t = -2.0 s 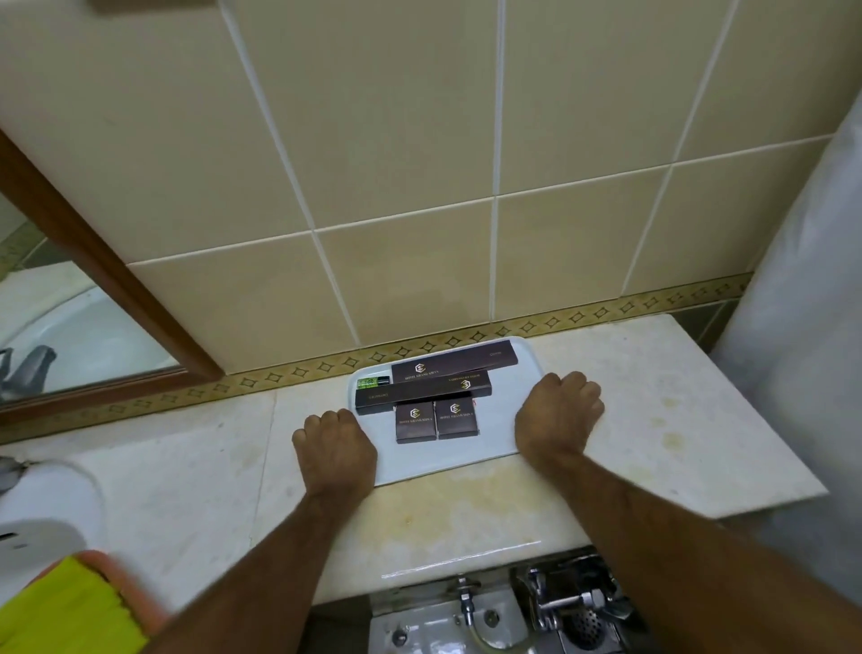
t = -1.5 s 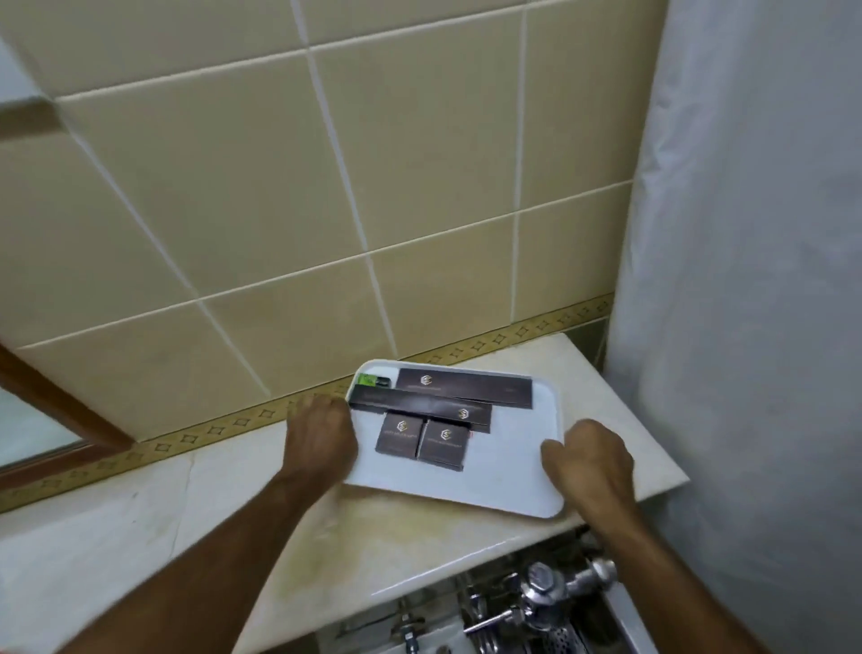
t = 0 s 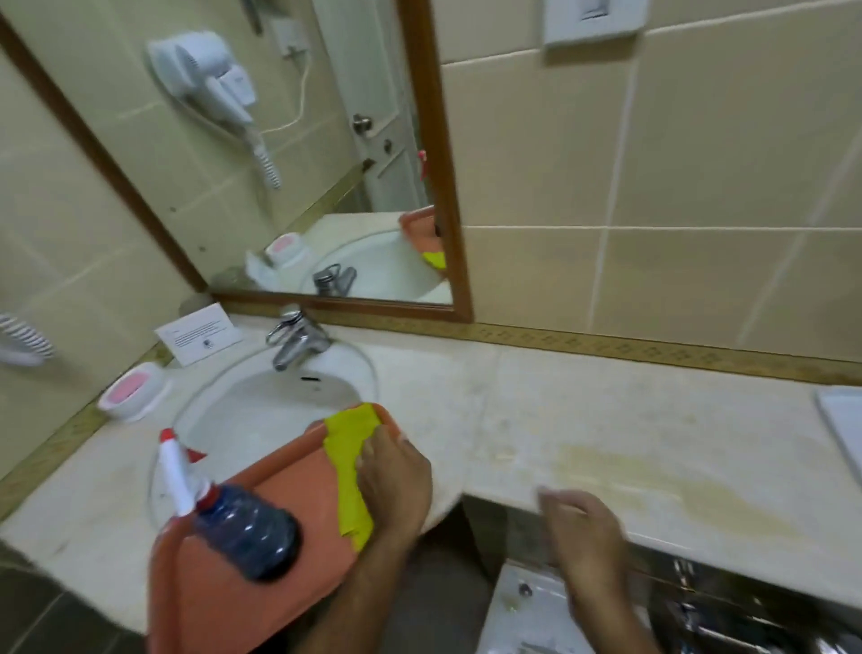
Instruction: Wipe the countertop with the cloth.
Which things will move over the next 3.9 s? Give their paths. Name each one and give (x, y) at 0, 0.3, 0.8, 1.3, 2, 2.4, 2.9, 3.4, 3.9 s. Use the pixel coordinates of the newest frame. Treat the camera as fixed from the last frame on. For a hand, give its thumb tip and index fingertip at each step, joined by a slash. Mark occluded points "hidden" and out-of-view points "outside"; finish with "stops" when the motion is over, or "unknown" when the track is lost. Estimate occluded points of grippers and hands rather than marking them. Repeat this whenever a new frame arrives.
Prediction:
yellow cloth: (350, 472) (374, 473) (429, 431) (484, 446) (628, 445) (784, 465) (784, 526) (530, 450) (456, 441)
left hand: (400, 442)/(393, 440) (350, 435)/(340, 448) (409, 383)/(407, 384) (428, 417)/(426, 410) (522, 439)/(497, 400) (516, 432)/(497, 397) (515, 430)/(494, 399) (409, 437)/(388, 412) (412, 442)/(388, 422)
right hand: (537, 485)/(540, 514) (386, 481)/(394, 484) (458, 441)/(467, 442) (439, 439)/(448, 403) (595, 417)/(606, 391) (745, 433)/(754, 406) (744, 487)/(776, 466) (497, 423)/(522, 401) (437, 452)/(437, 434)

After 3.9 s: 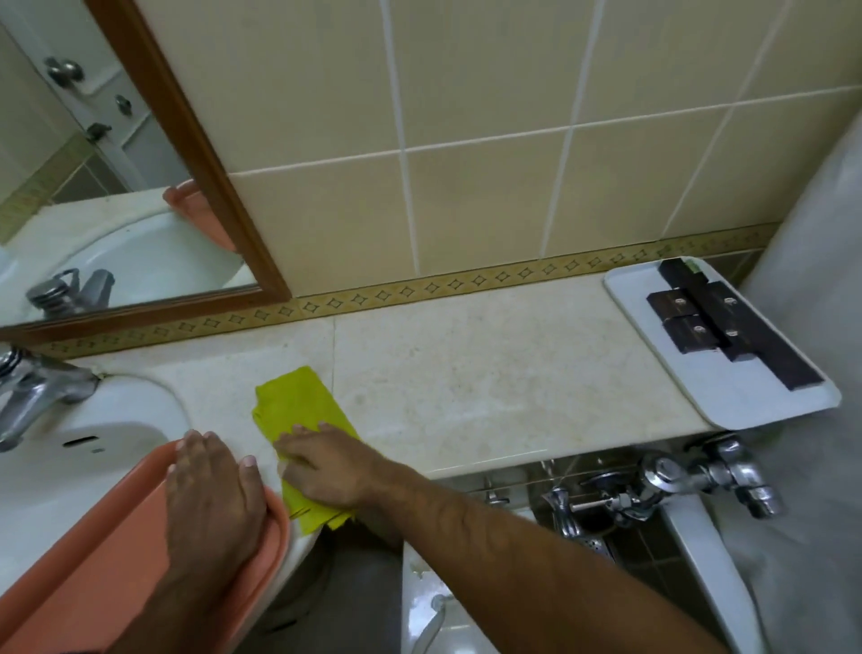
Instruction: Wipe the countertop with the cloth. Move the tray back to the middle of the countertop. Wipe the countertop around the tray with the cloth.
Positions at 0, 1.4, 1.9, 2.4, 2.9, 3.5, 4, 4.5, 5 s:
white tray with toiletries: (718, 341) (686, 330) (488, 338) (475, 339) stops
yellow cloth: (307, 442) (316, 429) (316, 429) (324, 454) (331, 437) (636, 372) (617, 369) (725, 329) (686, 413)
left hand: (247, 469)/(209, 455) (557, 309)/(561, 326) (414, 383)/(412, 402) (331, 366)/(317, 370) (337, 378)/(331, 374) (630, 315)/(620, 299) (569, 330)/(545, 298) (574, 329)/(545, 301) (564, 325)/(532, 295)
right hand: (285, 466)/(281, 444) (765, 413)/(781, 449) (584, 348)/(597, 350) (567, 343)/(597, 338) (366, 445)/(395, 399) (656, 395)/(663, 399) (582, 350)/(578, 319) (698, 306)/(697, 282) (656, 382)/(671, 349)

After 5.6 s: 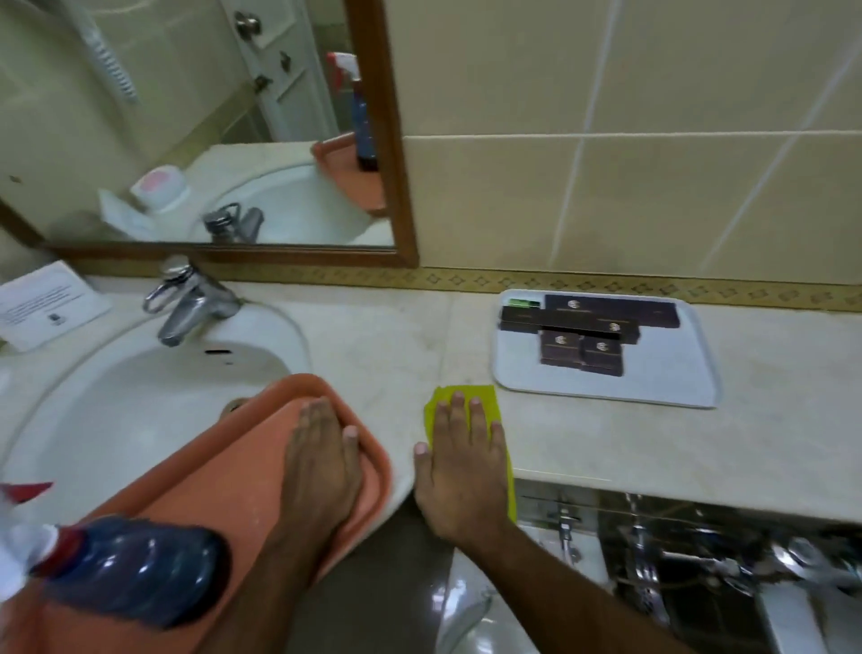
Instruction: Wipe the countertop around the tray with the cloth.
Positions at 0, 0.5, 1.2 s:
yellow cloth: (467, 449) (419, 428) (386, 405)
left hand: (347, 435)/(318, 408) (345, 432)/(322, 404) (304, 408)/(326, 422)
right hand: (421, 449)/(445, 410) (371, 414)/(378, 374) (399, 377)/(406, 375)

